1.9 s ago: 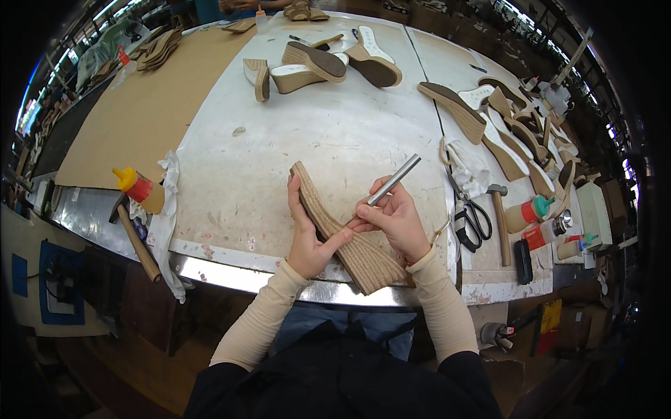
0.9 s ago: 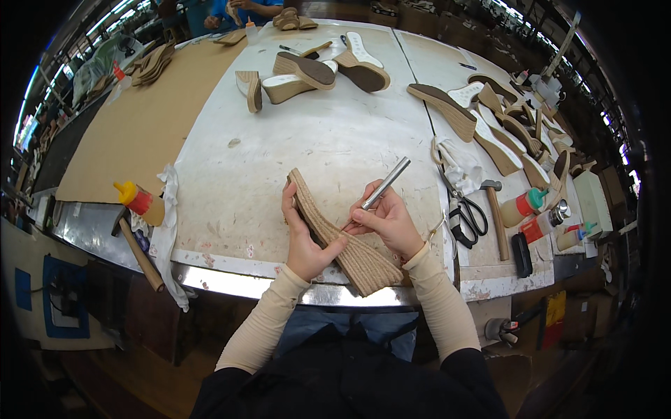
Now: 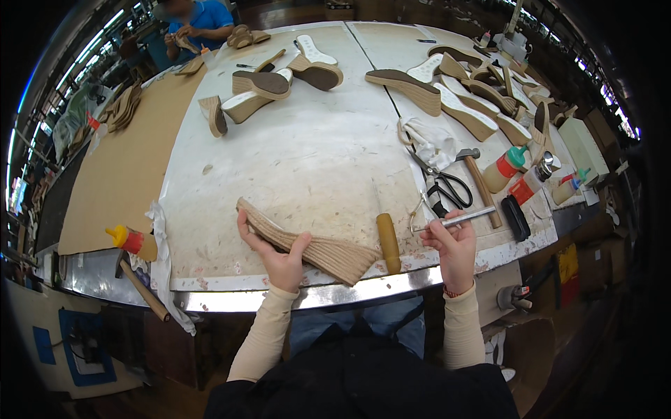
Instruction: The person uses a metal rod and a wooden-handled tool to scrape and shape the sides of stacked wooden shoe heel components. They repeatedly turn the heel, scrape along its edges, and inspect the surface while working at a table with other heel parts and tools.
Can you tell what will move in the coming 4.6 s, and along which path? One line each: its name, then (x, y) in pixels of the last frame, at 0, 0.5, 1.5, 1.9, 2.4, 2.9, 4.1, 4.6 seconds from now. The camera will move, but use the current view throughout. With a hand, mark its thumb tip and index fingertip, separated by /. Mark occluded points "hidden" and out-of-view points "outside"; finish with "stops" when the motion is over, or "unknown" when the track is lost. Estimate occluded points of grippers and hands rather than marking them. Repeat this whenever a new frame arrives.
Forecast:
pointed silver metal rod: (459, 219) (422, 249) (421, 239) (417, 243) (419, 251) stops
left hand: (307, 235)/(240, 209) (347, 252)/(351, 226) (350, 247)/(354, 238) (350, 248)/(354, 240) (352, 248)/(354, 241) (358, 249)/(360, 242) (357, 254)/(361, 244) (358, 257)/(362, 246)
right hand: (434, 224)/(445, 216) (382, 248)/(395, 241) (380, 241)/(394, 235) (376, 245)/(390, 239) (379, 249)/(395, 244) stops

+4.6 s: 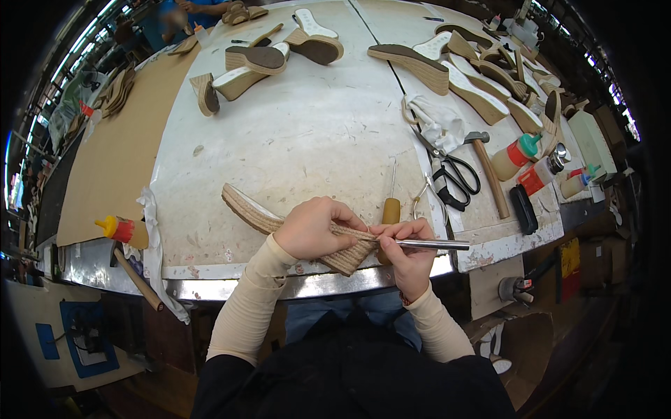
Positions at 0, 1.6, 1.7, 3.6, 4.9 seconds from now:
jute-wrapped wedge sole: (310, 236) (311, 240) (311, 236) (357, 187) (297, 218)
pointed silver metal rod: (426, 244) (426, 247) (427, 243) (470, 196) (490, 203)
left hand: (356, 244)/(361, 232) (354, 245)/(356, 236) (354, 243)/(356, 235) (396, 233)/(335, 146) (241, 241)/(288, 150)
right hand: (383, 238)/(400, 234) (386, 239)/(403, 237) (386, 239)/(402, 236) (453, 217)/(469, 192) (394, 227)/(400, 195)

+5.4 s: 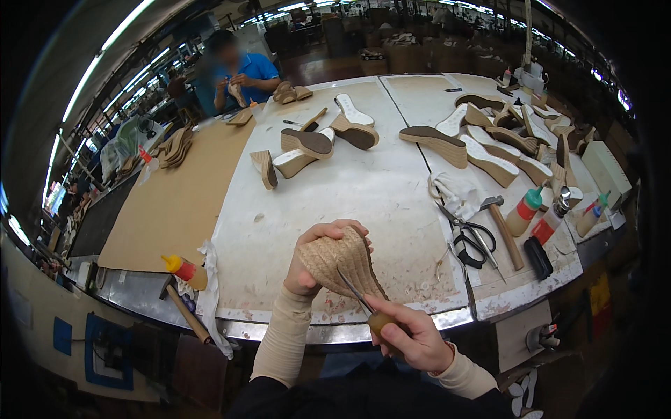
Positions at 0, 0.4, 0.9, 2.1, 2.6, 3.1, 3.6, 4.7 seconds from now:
jute-wrapped wedge sole: (343, 266) (348, 268) (353, 266) (345, 283) (348, 287) (349, 274) (344, 283) (346, 276)
wooden-handled awl: (379, 319) (380, 323) (380, 318) (385, 337) (392, 345) (386, 331) (386, 341) (382, 324)
left hand: (299, 286)/(343, 230) (314, 289)/(352, 233) (327, 290)/(352, 229) (303, 325)/(350, 253) (318, 338)/(359, 264) (337, 331)/(355, 247) (301, 333)/(347, 257) (308, 313)/(342, 239)
right hand: (382, 328)/(366, 296) (386, 327)/(361, 301) (375, 331)/(371, 296) (390, 347)/(371, 318) (407, 337)/(369, 324) (387, 349)/(376, 314) (395, 351)/(374, 321) (382, 346)/(372, 312)

